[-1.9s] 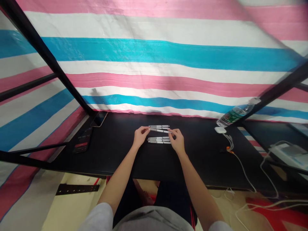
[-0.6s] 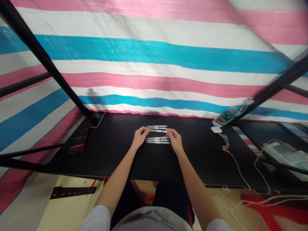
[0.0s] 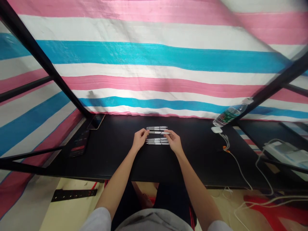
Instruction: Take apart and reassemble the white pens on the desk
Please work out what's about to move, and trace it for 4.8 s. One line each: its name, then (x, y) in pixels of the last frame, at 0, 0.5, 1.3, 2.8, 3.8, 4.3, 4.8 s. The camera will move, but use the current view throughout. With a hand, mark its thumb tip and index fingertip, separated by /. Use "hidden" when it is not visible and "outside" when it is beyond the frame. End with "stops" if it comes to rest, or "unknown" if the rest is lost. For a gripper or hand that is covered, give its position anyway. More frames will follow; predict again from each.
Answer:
white pen: (158, 132) (158, 133) (159, 134) (160, 136) (163, 136) (161, 137) (167, 136)
gray pen grip section: (152, 132) (152, 133) (154, 133) (153, 135) (142, 132) (146, 134) (142, 131)
left hand: (149, 130)/(147, 136) (150, 130)/(148, 136) (153, 134)/(154, 131) (154, 135)/(154, 134) (141, 125)/(142, 128) (153, 133)/(153, 134) (147, 128)/(146, 130)
right hand: (165, 134)/(164, 132) (164, 135)/(163, 134) (164, 137)/(162, 136) (161, 137)/(158, 134) (163, 137)/(159, 133) (161, 138)/(156, 134) (164, 135)/(163, 130)

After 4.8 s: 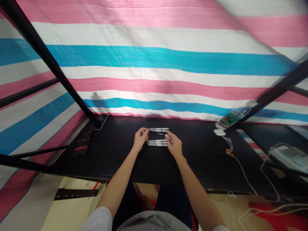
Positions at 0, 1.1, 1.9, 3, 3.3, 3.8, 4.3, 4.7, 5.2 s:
white pen: (169, 137) (174, 135) (173, 133) (164, 139) stops
gray pen grip section: (144, 132) (143, 132) (143, 132) (148, 137) (150, 137) (149, 137) (147, 135) (148, 135) (150, 137)
left hand: (149, 130)/(148, 131) (149, 129)/(147, 131) (149, 129)/(148, 131) (156, 136)/(155, 138) (156, 137)/(156, 138) (156, 137)/(157, 134) (152, 133)/(152, 136) (154, 134)/(155, 134) (156, 137)/(157, 136)
right hand: (166, 136)/(165, 132) (174, 131)/(174, 132) (171, 134)/(169, 129) (163, 139)/(158, 135) (162, 140)/(157, 134) (163, 139)/(159, 137) stops

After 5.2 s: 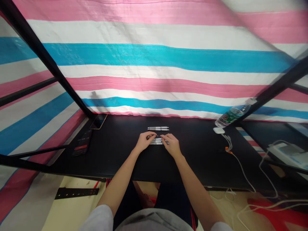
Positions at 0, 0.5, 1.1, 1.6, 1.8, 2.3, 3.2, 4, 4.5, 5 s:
gray pen grip section: (149, 136) (144, 130) (147, 129) (147, 129) (147, 130) (149, 130) (154, 135) stops
left hand: (156, 135)/(157, 135) (148, 128)/(150, 128) (148, 128)/(145, 133) (148, 129)/(146, 129) (150, 131)/(148, 129) (151, 131)/(150, 129) (156, 136)/(155, 135) (154, 134)/(154, 136) (154, 133)/(153, 135) (155, 135)/(155, 133)
right hand: (163, 137)/(159, 136) (166, 136)/(163, 134) (166, 135)/(163, 133) (166, 135)/(163, 133) (166, 135)/(163, 133) (166, 135)/(163, 133) (163, 138)/(159, 135) (163, 138)/(159, 134) (163, 138)/(161, 135) (168, 133)/(167, 133)

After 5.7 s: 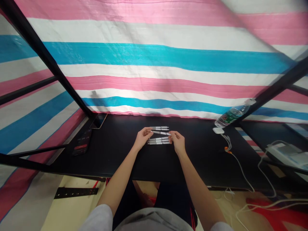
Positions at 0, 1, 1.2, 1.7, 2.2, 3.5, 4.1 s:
white pen: (162, 133) (162, 133) (162, 133) (162, 134) (162, 134) (172, 132) (171, 132)
gray pen grip section: (155, 132) (155, 132) (155, 133) (155, 132) (155, 133) (164, 132) (164, 132)
right hand: (170, 131)/(169, 133) (171, 131)/(169, 133) (170, 131)/(169, 133) (170, 131)/(169, 133) (170, 131)/(169, 133) (184, 130)/(181, 131) (184, 129)/(180, 133)

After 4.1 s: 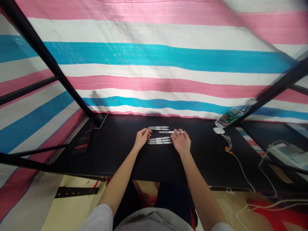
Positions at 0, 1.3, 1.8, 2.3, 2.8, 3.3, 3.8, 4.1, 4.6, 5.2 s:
white pen: (171, 132) (160, 135) stops
white pen: (158, 129) (158, 129) (158, 129) (158, 129) (158, 129) (158, 129) (160, 132) (161, 133) (162, 133) (160, 135)
gray pen grip section: (164, 132) (154, 136) (153, 136) (153, 137) (153, 137) (153, 137) (153, 137) (153, 137) (153, 137) hidden
left hand: (150, 129)/(152, 133) (151, 136)/(153, 136) (157, 140)/(157, 135) (158, 144)/(158, 138) (150, 131)/(150, 128) (150, 132)/(151, 129) (151, 131)/(152, 130) (152, 131)/(153, 131) (151, 130)/(150, 137) (151, 130)/(150, 137)
right hand: (184, 129)/(181, 133) (168, 135)/(166, 132) (166, 136)/(164, 134) (167, 136)/(164, 136) (166, 135)/(167, 129) (166, 135)/(166, 129) (168, 134)/(165, 131) (166, 134)/(165, 131) (167, 134)/(167, 132) (163, 137)/(162, 136)

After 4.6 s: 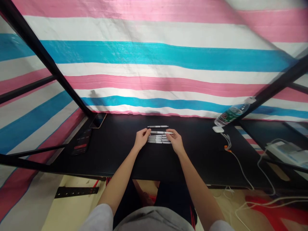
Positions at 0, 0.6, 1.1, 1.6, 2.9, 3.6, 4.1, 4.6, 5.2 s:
white pen: (161, 132) (160, 135) (160, 134) (161, 135) (163, 136) (164, 137) (162, 137) (171, 130) (174, 132)
gray pen grip section: (154, 132) (154, 133) (155, 133) (156, 134) (153, 130) (146, 131) (148, 133) (141, 128) (141, 128)
left hand: (151, 129)/(149, 136) (151, 130)/(150, 136) (153, 132)/(154, 133) (154, 133)/(155, 134) (152, 130)/(151, 131) (152, 130)/(152, 128) (154, 133)/(155, 132) (146, 126)/(145, 127) (147, 126)/(145, 127)
right hand: (167, 133)/(166, 131) (163, 136)/(161, 135) (165, 136)/(163, 136) (163, 136)/(160, 133) (165, 136)/(159, 132) (164, 137)/(159, 132) (162, 138)/(157, 132) (172, 130)/(169, 126) (174, 130)/(172, 127)

